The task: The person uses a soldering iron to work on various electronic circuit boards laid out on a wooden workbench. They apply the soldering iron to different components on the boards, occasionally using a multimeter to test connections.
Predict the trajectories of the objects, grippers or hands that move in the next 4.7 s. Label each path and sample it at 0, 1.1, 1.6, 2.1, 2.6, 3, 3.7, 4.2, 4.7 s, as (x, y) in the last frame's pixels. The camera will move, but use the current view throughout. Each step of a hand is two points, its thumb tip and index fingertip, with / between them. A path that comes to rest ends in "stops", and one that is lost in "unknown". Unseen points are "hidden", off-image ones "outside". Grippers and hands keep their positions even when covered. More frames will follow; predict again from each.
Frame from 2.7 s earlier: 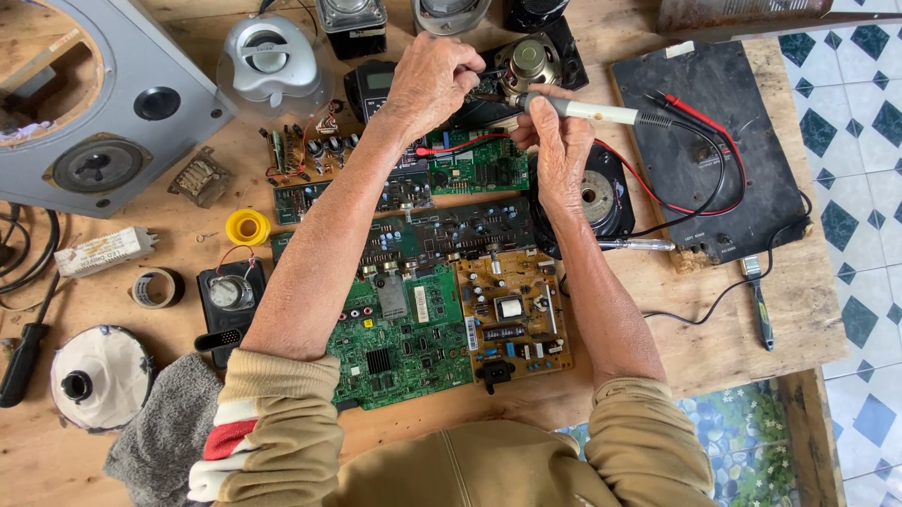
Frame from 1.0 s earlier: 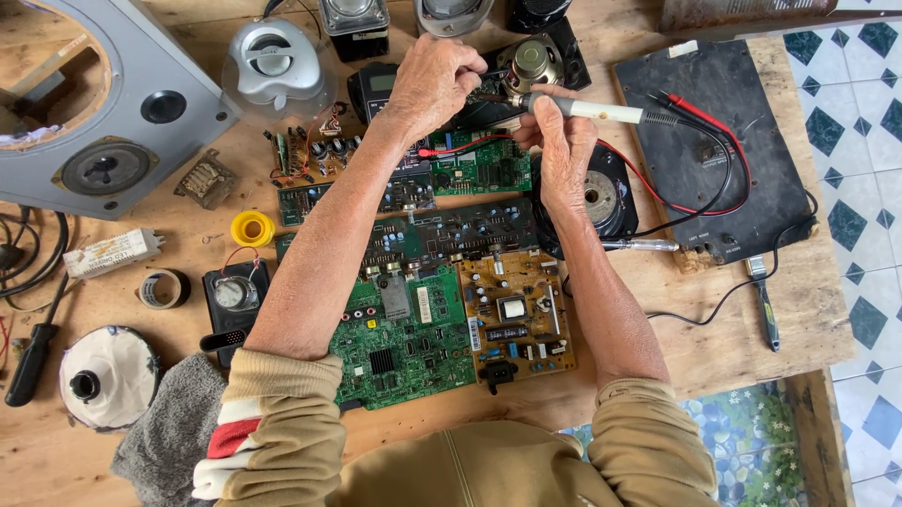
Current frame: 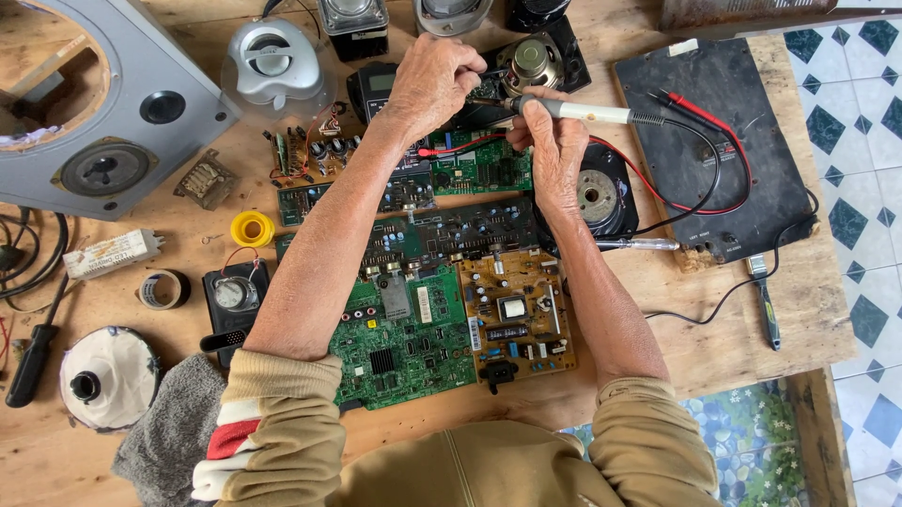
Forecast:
soldering iron with white and grey handle: (572, 111) (576, 110) (564, 110) (574, 109) (558, 113) (567, 110) (555, 112) stops
right hand: (536, 101)/(527, 94) (537, 100)/(529, 91) (526, 104)/(518, 95) (532, 100)/(523, 92) (520, 107)/(513, 96) (527, 103)/(518, 92) (518, 108)/(509, 96) (514, 109)/(507, 98) (510, 110)/(507, 97)

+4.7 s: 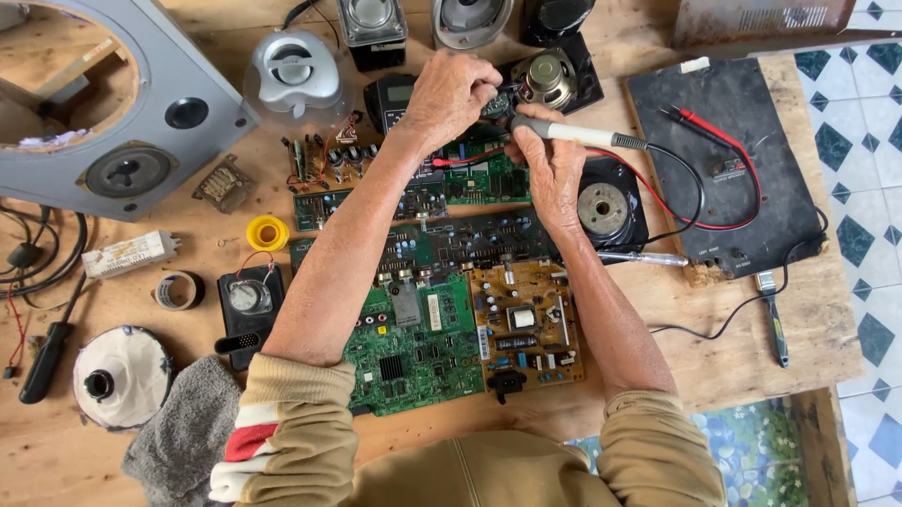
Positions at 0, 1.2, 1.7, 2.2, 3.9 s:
soldering iron with white and grey handle: (561, 132) (572, 132) (579, 131) (594, 126) (587, 129)
right hand: (523, 129)/(520, 116) (536, 124)/(529, 112) (542, 122)/(534, 112) (555, 117)/(548, 104) (547, 120)/(538, 114)

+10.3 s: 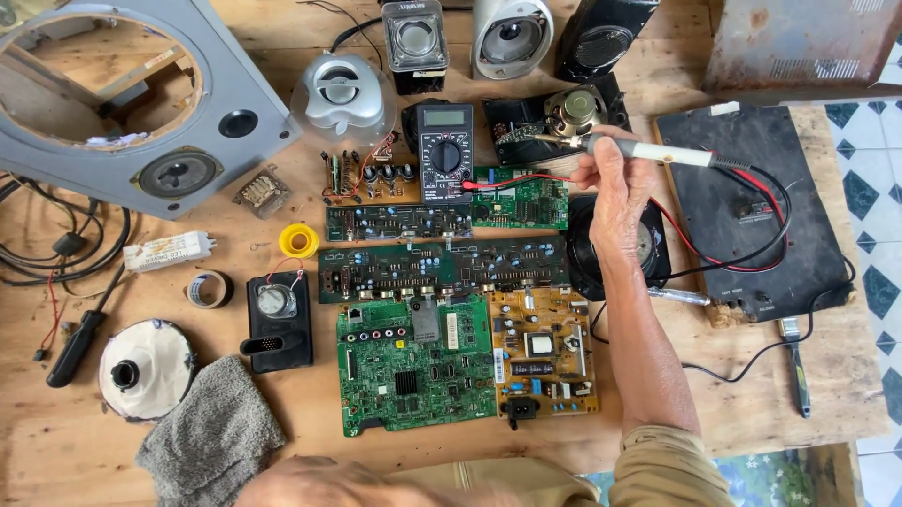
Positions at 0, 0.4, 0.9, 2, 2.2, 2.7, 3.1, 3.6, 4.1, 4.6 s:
soldering iron with white and grey handle: (644, 151) (623, 153) (654, 152) (643, 152) stops
left hand: outside/(363, 434) (447, 240)/(425, 194) (458, 243)/(428, 195) (454, 252)/(432, 209) (456, 255)/(442, 222) unknown
right hand: (605, 139)/(594, 131) (584, 142)/(574, 131) (617, 141)/(605, 136) (607, 139)/(594, 133) stops

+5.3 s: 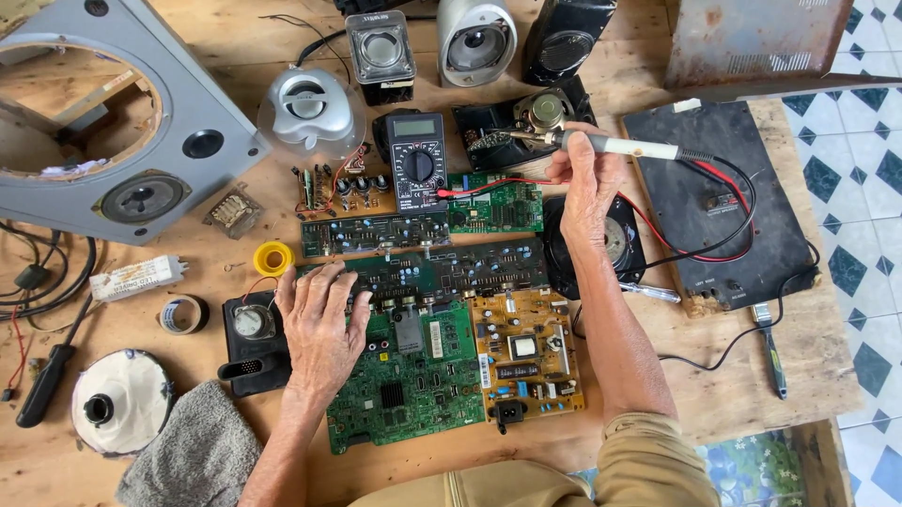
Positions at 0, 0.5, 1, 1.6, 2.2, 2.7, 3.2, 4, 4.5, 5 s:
soldering iron with white and grey handle: (616, 145) (612, 144) (601, 143) (595, 142) (590, 142) (588, 145) (587, 144) (528, 236) (511, 255) (506, 241)
left hand: (366, 291)/(355, 277) (363, 289)/(350, 279) (363, 290)/(351, 281) (362, 287)/(353, 280) (362, 287)/(352, 280) (362, 288)/(353, 283) (359, 286)/(350, 283) (399, 312)/(380, 285) (403, 319)/(381, 291) (402, 319)/(382, 291)
right hand: (581, 135)/(569, 129) (576, 134)/(564, 130) (564, 135)/(555, 131) (560, 135)/(550, 133) (555, 136)/(546, 132) (555, 138)/(545, 135) (548, 143)/(542, 132) (482, 246)/(467, 229) (459, 269)/(460, 262) (461, 258)/(460, 248)

